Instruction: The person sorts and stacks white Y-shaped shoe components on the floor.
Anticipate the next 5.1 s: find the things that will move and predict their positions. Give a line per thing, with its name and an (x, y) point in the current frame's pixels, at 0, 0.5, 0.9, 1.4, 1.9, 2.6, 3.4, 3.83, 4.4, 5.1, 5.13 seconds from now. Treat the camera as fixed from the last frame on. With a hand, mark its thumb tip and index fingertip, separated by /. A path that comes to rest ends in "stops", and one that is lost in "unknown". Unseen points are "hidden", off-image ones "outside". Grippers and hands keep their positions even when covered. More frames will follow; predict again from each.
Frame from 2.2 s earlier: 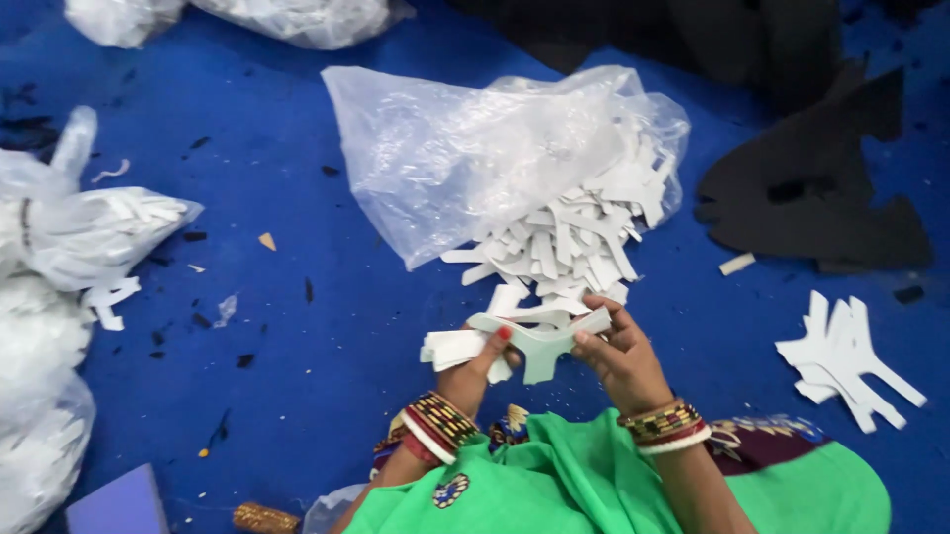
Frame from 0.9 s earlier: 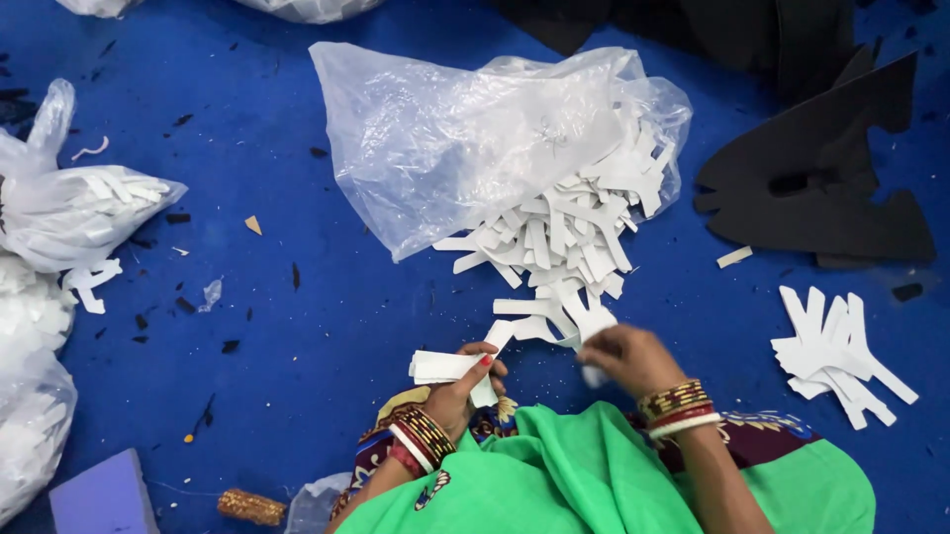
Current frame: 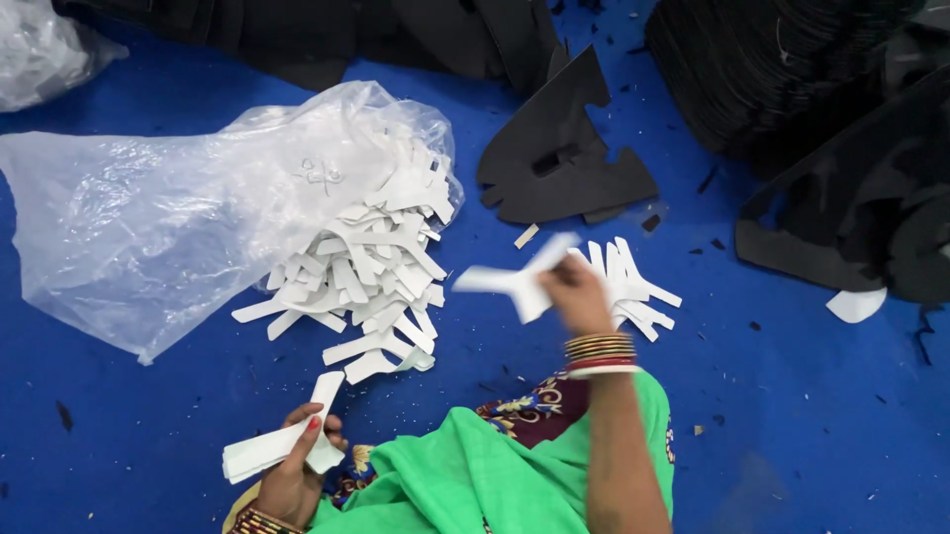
white Y-shaped piece: (522, 285) (618, 288) (618, 288) (618, 288) (618, 288) (618, 288) hidden hidden hidden hidden hidden
white Y-shaped piece: hidden hidden (402, 361) (378, 337) (387, 335) (349, 389) (574, 279) (596, 300) stops
white Y-shaped piece: hidden hidden hidden hidden hidden hidden (366, 348) (366, 348) (360, 384) (371, 364) (371, 364)
white Y-shaped piece: hidden hidden hidden hidden hidden hidden hidden hidden hidden (435, 326) (451, 310)
left hand: (314, 422)/(320, 408) (315, 425)/(320, 409) (330, 423)/(333, 407) (311, 426)/(317, 409) (323, 424)/(323, 405) (339, 430)/(338, 422) (325, 420)/(327, 420) (322, 419)/(325, 416) (319, 420)/(321, 415) (312, 427)/(315, 418) (312, 426)/(314, 417)
right hand: (539, 280)/(543, 269) (641, 305)/(694, 292) (422, 352)/(414, 339) (389, 351)/(379, 332) (402, 350)/(400, 318) (370, 392)/(377, 374) (569, 292)/(576, 282) (419, 345)/(419, 328) (381, 393)/(374, 365) (462, 328)/(460, 324) (476, 317)/(475, 312)

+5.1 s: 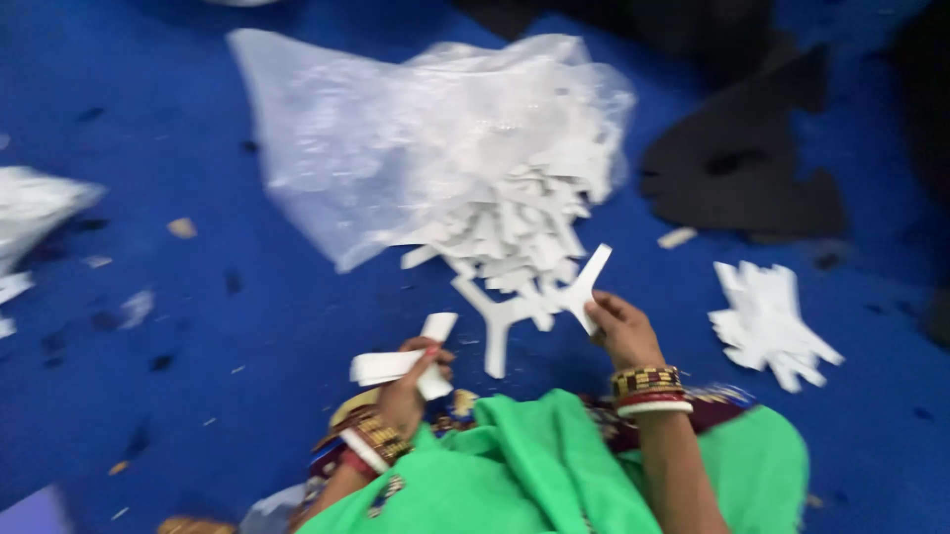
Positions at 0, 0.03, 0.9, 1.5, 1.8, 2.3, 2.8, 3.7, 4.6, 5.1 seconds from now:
stack of white Y-shaped pieces: (410, 365) (409, 365) (415, 361) (422, 356) (421, 352) (423, 355) (418, 356) (418, 353) (427, 356) (432, 357)
white Y-shaped piece: (497, 314) (497, 314) (492, 310) (439, 345) hidden hidden hidden hidden hidden hidden
white Y-shaped piece: (574, 297) (595, 286) (780, 317) stops
white Y-shaped piece: hidden hidden hidden (529, 285) (536, 292) (549, 295) (583, 320) (570, 318) (580, 321) (460, 359)
left hand: (434, 352)/(436, 345) (433, 351)/(436, 344) (437, 349)/(439, 342) (433, 346)/(445, 322) (429, 340)/(445, 339) (431, 339)/(448, 340) (426, 340)/(444, 341) (436, 346)/(445, 335) (442, 344)/(447, 344) (448, 354)/(464, 320)
right hand: (593, 305)/(590, 301) (612, 299)/(610, 294) (491, 333)/(493, 300) (452, 371)/(446, 343) (523, 310)/(529, 295) (554, 318)/(568, 306) (620, 346)/(623, 327) (573, 319)/(578, 303) (564, 325)/(585, 304) (468, 334)/(467, 317)

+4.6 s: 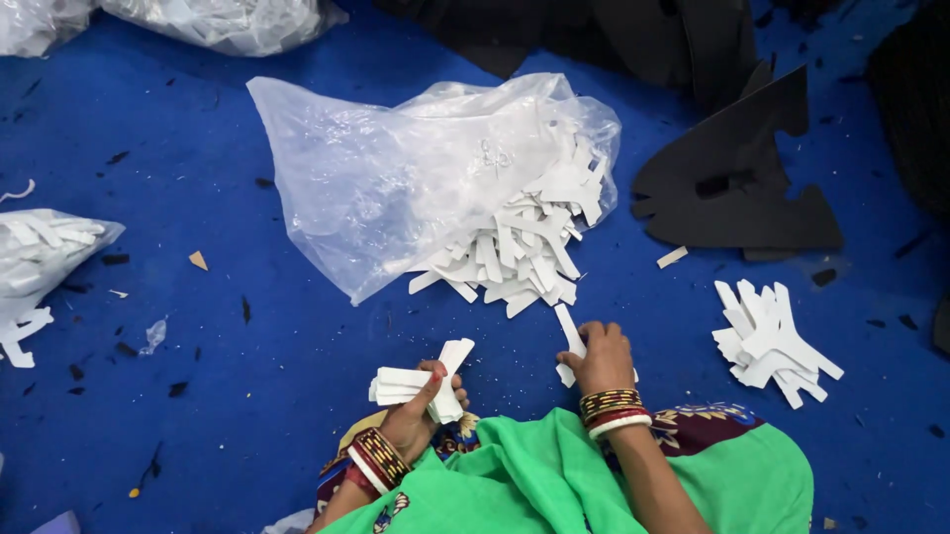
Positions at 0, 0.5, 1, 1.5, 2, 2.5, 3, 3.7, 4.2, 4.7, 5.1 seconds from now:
stack of white Y-shaped pieces: (425, 386) (429, 386) (419, 398) (430, 402) (428, 395) (423, 398) (421, 391) (418, 393) (414, 395) (413, 406) (425, 399)
clear plastic bag: (430, 172) (430, 172) (424, 130) (396, 143) stops
heap of white Y-shaped pieces: (520, 237) (520, 237) (520, 237) (503, 227) (499, 217) (489, 233) (485, 252) stops
white Y-shaped piece: (574, 349) (456, 388) hidden hidden hidden hidden hidden hidden hidden hidden hidden
white Y-shaped piece: hidden hidden hidden hidden hidden hidden hidden (548, 305) (519, 323) (441, 414) hidden
left hand: (439, 373)/(444, 373) (445, 383)/(460, 349) (428, 366)/(440, 361) (433, 388)/(448, 384) (434, 382)/(447, 376) (428, 384)/(444, 378) (427, 379)/(442, 373) (427, 381)/(439, 372) (427, 387)/(438, 366) (418, 400)/(463, 381) (434, 391)/(443, 398)
right hand: (559, 353)/(579, 332) (465, 362)/(463, 346) (367, 182)/(383, 140) (455, 241)/(462, 206) (529, 233)/(514, 186) (527, 274)/(494, 240) (535, 304)/(537, 274) (571, 320)/(573, 314) (542, 331)/(543, 319) (472, 400)/(471, 393) (496, 350)/(499, 332)

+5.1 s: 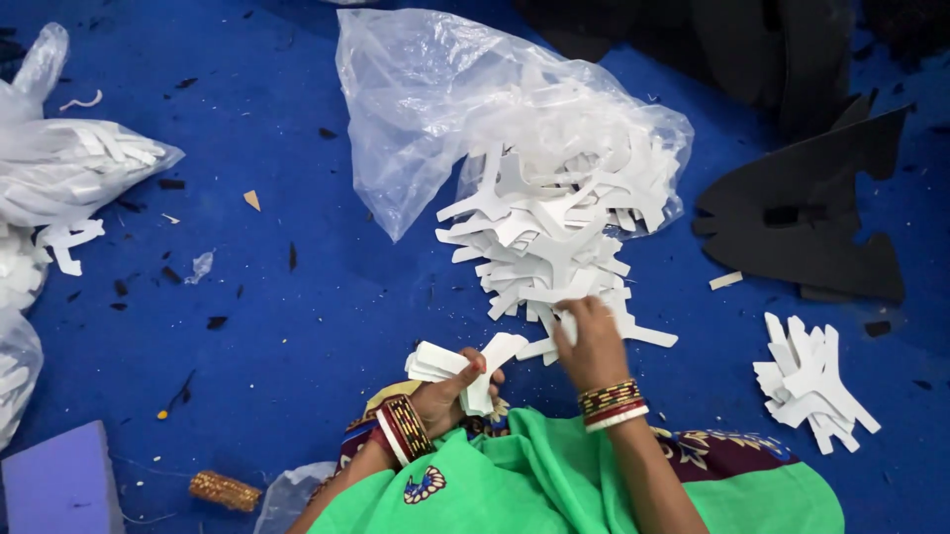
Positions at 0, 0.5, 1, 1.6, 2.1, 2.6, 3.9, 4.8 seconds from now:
stack of white Y-shaped pieces: (465, 368) (455, 373) (450, 366) (450, 368) (454, 365) (452, 363) (461, 372) (449, 382)
white Y-shaped piece: (568, 320) (581, 299) (653, 299) (815, 384) stops
white Y-shaped piece: hidden hidden hidden (622, 331) (613, 323) (601, 329) (473, 364) hidden
white Y-shaped piece: hidden hidden hidden hidden hidden hidden (600, 326) (666, 326)
left hand: (476, 363)/(482, 371) (467, 363)/(476, 367) (462, 352)/(473, 361) (464, 355)/(474, 360) (467, 354)/(478, 358) (465, 354)/(478, 357) (475, 371)/(486, 359) (476, 387)/(480, 376)
right hand: (543, 334)/(548, 316) (563, 315)/(563, 302) (641, 297)/(652, 290) (838, 411)/(861, 412) (617, 338)/(624, 318) (620, 345)/(628, 302) (541, 355)/(541, 335) (674, 324)/(685, 314)

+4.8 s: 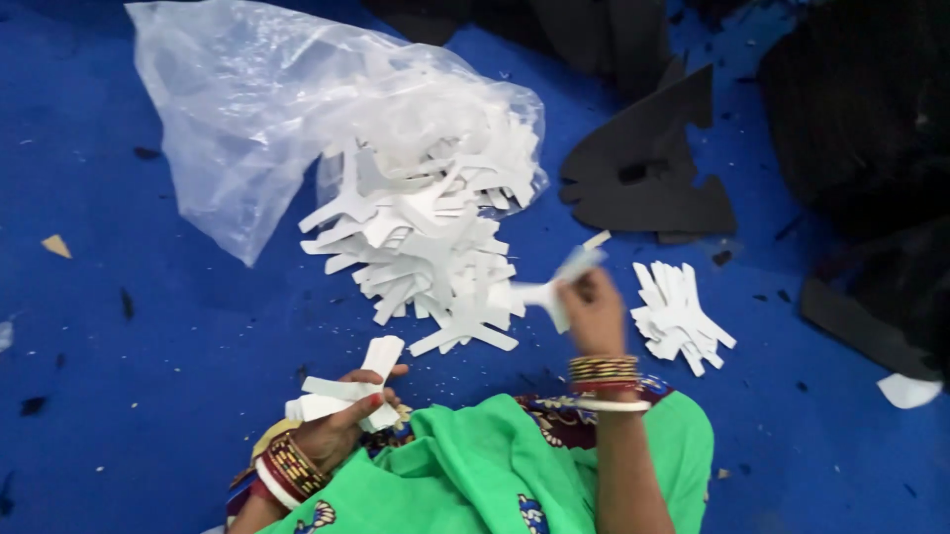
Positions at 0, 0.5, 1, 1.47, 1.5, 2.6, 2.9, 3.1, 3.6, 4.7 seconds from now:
stack of white Y-shaped pieces: (350, 398) (348, 399) (348, 396) (362, 391) (361, 390) (359, 388) (368, 397) (371, 397) (366, 391) (363, 381)
white Y-shaped piece: (549, 292) (674, 319) stops
white Y-shaped piece: (466, 322) (466, 322) (466, 322) (455, 332) (456, 331) (458, 323) (395, 404) (391, 405) hidden hidden
left hand: (380, 395)/(384, 383) (383, 396)/(395, 374) (388, 393)/(398, 384) (385, 381)/(398, 382) (385, 380)/(397, 382) (383, 378)/(391, 364) (376, 404)/(404, 363) (393, 400)/(408, 377) (388, 391)/(395, 385) (381, 377)/(394, 360)
right hand: (561, 288)/(570, 276) (694, 318)/(755, 323) (352, 411)/(344, 381) (444, 326)/(441, 307) (454, 327)/(450, 308) (480, 329)/(475, 320) (429, 384)/(416, 387) (410, 387)/(409, 377) (485, 316)/(499, 293) (417, 290)/(426, 262)

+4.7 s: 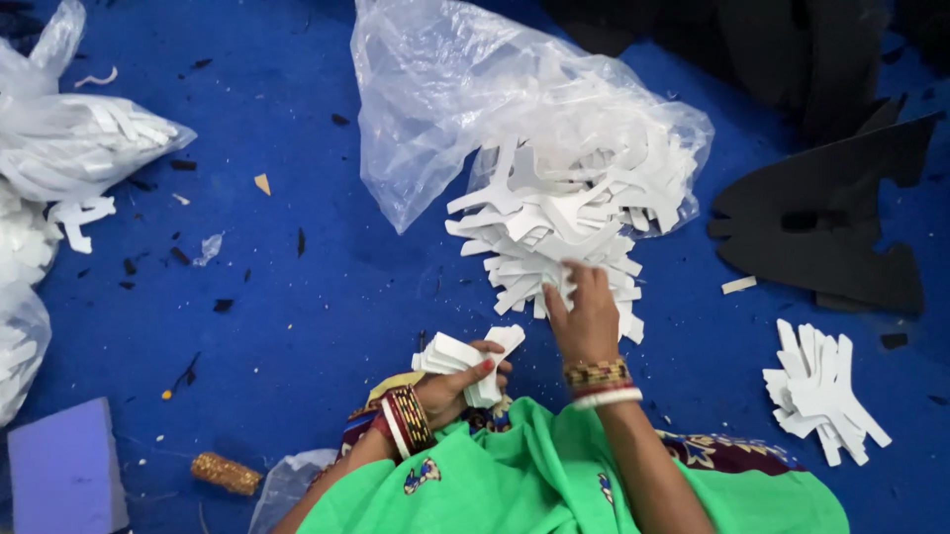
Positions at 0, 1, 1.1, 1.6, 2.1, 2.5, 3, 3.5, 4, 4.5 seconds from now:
white Y-shaped piece: (567, 271) (610, 299) (639, 284) (590, 308) (592, 309) (505, 354) (484, 360) hidden hidden hidden
white Y-shaped piece: hidden hidden hidden (615, 329) (615, 329) (615, 329) (617, 323) (627, 322) (805, 342) (823, 370)
right hand: (543, 289)/(559, 264) (608, 313)/(611, 313) (640, 307)/(638, 308) (623, 338)/(635, 334) (595, 330)/(611, 309) (537, 367)/(528, 340) (601, 337)/(607, 307) (602, 336)/(613, 316) (808, 350)/(814, 350) (796, 373)/(846, 372)

